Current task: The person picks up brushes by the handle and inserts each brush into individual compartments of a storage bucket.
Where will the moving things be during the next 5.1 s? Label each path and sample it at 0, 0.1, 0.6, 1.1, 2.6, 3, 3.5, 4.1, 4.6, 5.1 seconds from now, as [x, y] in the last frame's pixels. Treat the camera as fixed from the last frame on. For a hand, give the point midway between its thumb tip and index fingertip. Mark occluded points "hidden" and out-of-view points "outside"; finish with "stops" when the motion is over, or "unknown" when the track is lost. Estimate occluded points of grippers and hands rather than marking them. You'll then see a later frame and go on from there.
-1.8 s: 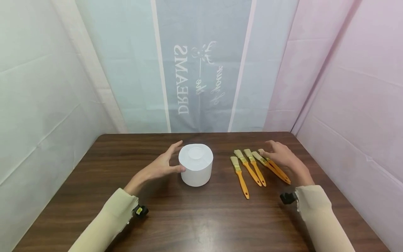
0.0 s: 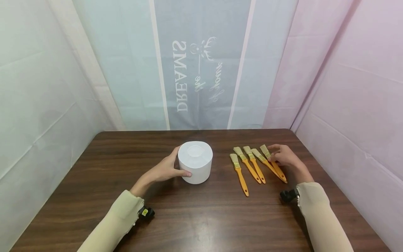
paintbrush with orange handle: [273, 162] [273, 162] [271, 161] [266, 160] [254, 154] [251, 154] [247, 152] [242, 152] [239, 151] [236, 150]
right hand: [272, 154] [272, 154] [271, 151] [267, 148] [258, 142] [254, 140] [250, 138] [245, 137] [241, 135] [239, 135]

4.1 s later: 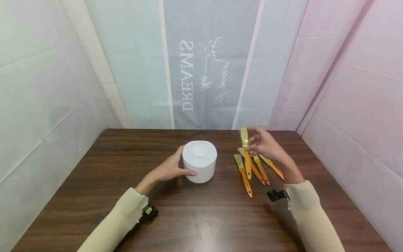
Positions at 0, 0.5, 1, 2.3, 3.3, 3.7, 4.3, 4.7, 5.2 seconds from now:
paintbrush with orange handle: [247, 153] [244, 151] [241, 151] [227, 147] [222, 140] [219, 139] [219, 136] [218, 138] [216, 140]
right hand: [250, 138] [246, 136] [244, 135] [231, 131] [229, 126] [227, 125] [228, 124] [225, 126] [222, 129]

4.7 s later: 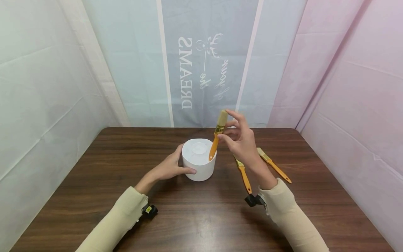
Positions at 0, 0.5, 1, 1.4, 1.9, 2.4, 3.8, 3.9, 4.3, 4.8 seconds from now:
paintbrush with orange handle: [217, 136] [216, 138] [215, 139] [214, 140] [214, 142] [213, 143] [212, 146] stops
right hand: [224, 124] [221, 127] [220, 129] [219, 130] [219, 131] [218, 132] [216, 134] [216, 135] [215, 136] [214, 138]

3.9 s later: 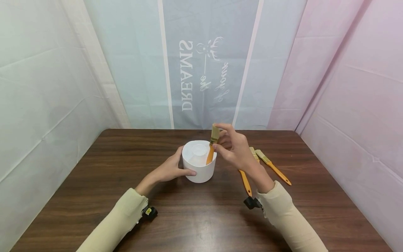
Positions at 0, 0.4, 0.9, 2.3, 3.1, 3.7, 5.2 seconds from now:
paintbrush with orange handle: [212, 148] [211, 149] [211, 149] [210, 152] [209, 153] [209, 154] [205, 155]
right hand: [216, 136] [215, 137] [214, 140] [212, 142] [212, 144] [211, 146] [208, 148]

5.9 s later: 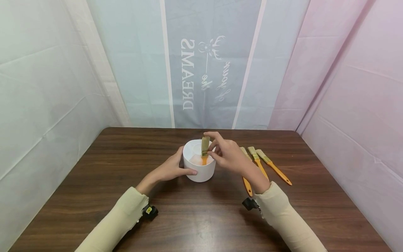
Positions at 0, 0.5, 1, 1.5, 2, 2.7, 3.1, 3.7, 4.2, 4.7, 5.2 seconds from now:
right hand: [209, 145] [211, 143] [221, 141] [236, 141] [253, 140] [268, 150] [272, 153] [275, 157] [271, 158] stops

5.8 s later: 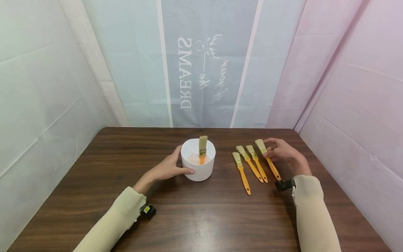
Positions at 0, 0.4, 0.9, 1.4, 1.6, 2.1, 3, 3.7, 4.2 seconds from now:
paintbrush with orange handle: [268, 159] [266, 157] [263, 153] [261, 151] [260, 150] [259, 148] [256, 146] [254, 141] [248, 143]
right hand: [267, 150] [266, 145] [264, 140] [262, 137] [261, 136] [260, 134] [258, 131] [257, 127] [251, 127]

